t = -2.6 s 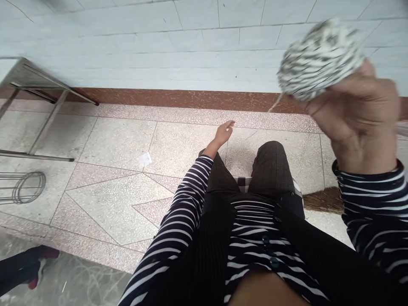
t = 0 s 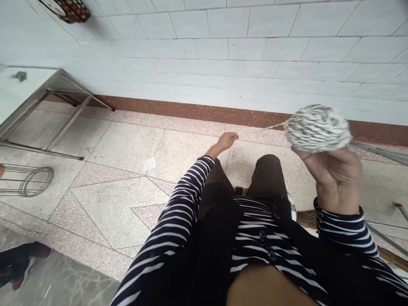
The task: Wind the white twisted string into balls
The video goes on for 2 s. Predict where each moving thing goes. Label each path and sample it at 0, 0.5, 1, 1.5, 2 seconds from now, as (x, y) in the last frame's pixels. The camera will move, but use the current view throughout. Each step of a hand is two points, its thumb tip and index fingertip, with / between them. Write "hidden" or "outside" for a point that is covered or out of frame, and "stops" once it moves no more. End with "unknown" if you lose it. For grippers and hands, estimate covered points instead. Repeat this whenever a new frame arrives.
ball of white twisted string: (317, 129) (263, 141) (271, 128) (253, 158) (255, 157)
left hand: (235, 137)/(238, 140) (256, 151)/(257, 157) (247, 156)/(245, 165) (248, 146)/(248, 151) (253, 142)/(255, 146)
right hand: (310, 147)/(322, 114) (262, 151)/(270, 132) (263, 140)/(273, 124) (255, 166)/(253, 150) (259, 168)/(252, 144)

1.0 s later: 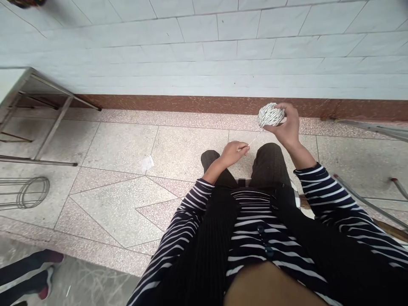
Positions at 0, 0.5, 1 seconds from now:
ball of white twisted string: (271, 116) (254, 149) (256, 148)
left hand: (248, 147)/(246, 156) (248, 137)/(248, 142) (252, 132)/(255, 136)
right hand: (263, 128)/(273, 111) (257, 156)/(253, 140) (261, 159)/(252, 135)

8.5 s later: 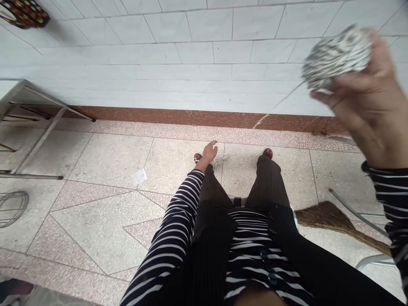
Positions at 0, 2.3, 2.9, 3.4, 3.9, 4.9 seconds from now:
ball of white twisted string: hidden (269, 129) (250, 174) (272, 152) (265, 160) (254, 172)
left hand: (216, 147)/(217, 141) (249, 172)/(245, 183) (245, 159)/(243, 166) (248, 159)/(246, 167) (255, 170)/(251, 178) (249, 163)/(247, 167)

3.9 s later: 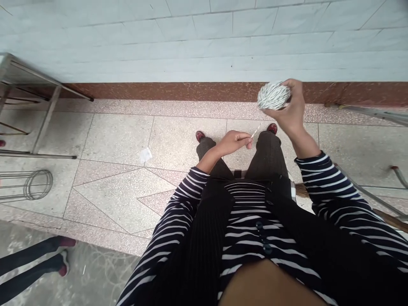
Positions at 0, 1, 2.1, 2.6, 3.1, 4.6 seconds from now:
ball of white twisted string: (264, 129) (253, 144) (298, 128) (317, 120) (298, 134) (284, 121)
left hand: (254, 140)/(250, 149) (248, 134)/(246, 139) (238, 119)/(240, 124) (232, 129)/(233, 133) (241, 131)/(245, 124) (233, 133)/(235, 137)

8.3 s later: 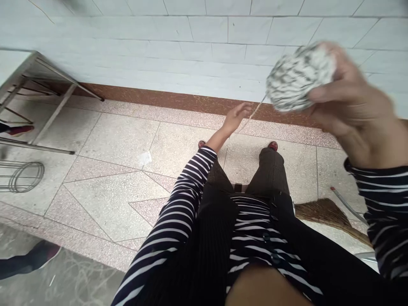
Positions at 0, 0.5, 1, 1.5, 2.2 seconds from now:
ball of white twisted string: (300, 78) (273, 101) (284, 101) (271, 103) (253, 158)
left hand: (248, 110)/(251, 107) (253, 129)/(252, 138) (236, 143)/(239, 143) (254, 140)/(257, 145) (247, 142)/(243, 149)
right hand: (293, 96)/(297, 63) (278, 107)/(277, 88) (289, 115)/(290, 90) (262, 122)/(278, 92) (257, 163)/(249, 149)

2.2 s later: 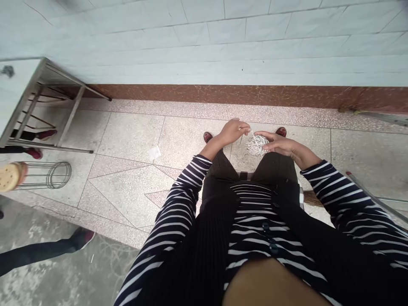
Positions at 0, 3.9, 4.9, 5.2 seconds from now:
ball of white twisted string: (257, 144) (284, 85) (258, 137) (257, 148)
left hand: (250, 129)/(246, 137) (267, 118)/(270, 115) (254, 125)/(249, 136) (253, 134)/(251, 141)
right hand: (261, 150)/(252, 136) (288, 129)/(304, 53) (257, 144)/(252, 129) (263, 147)/(253, 143)

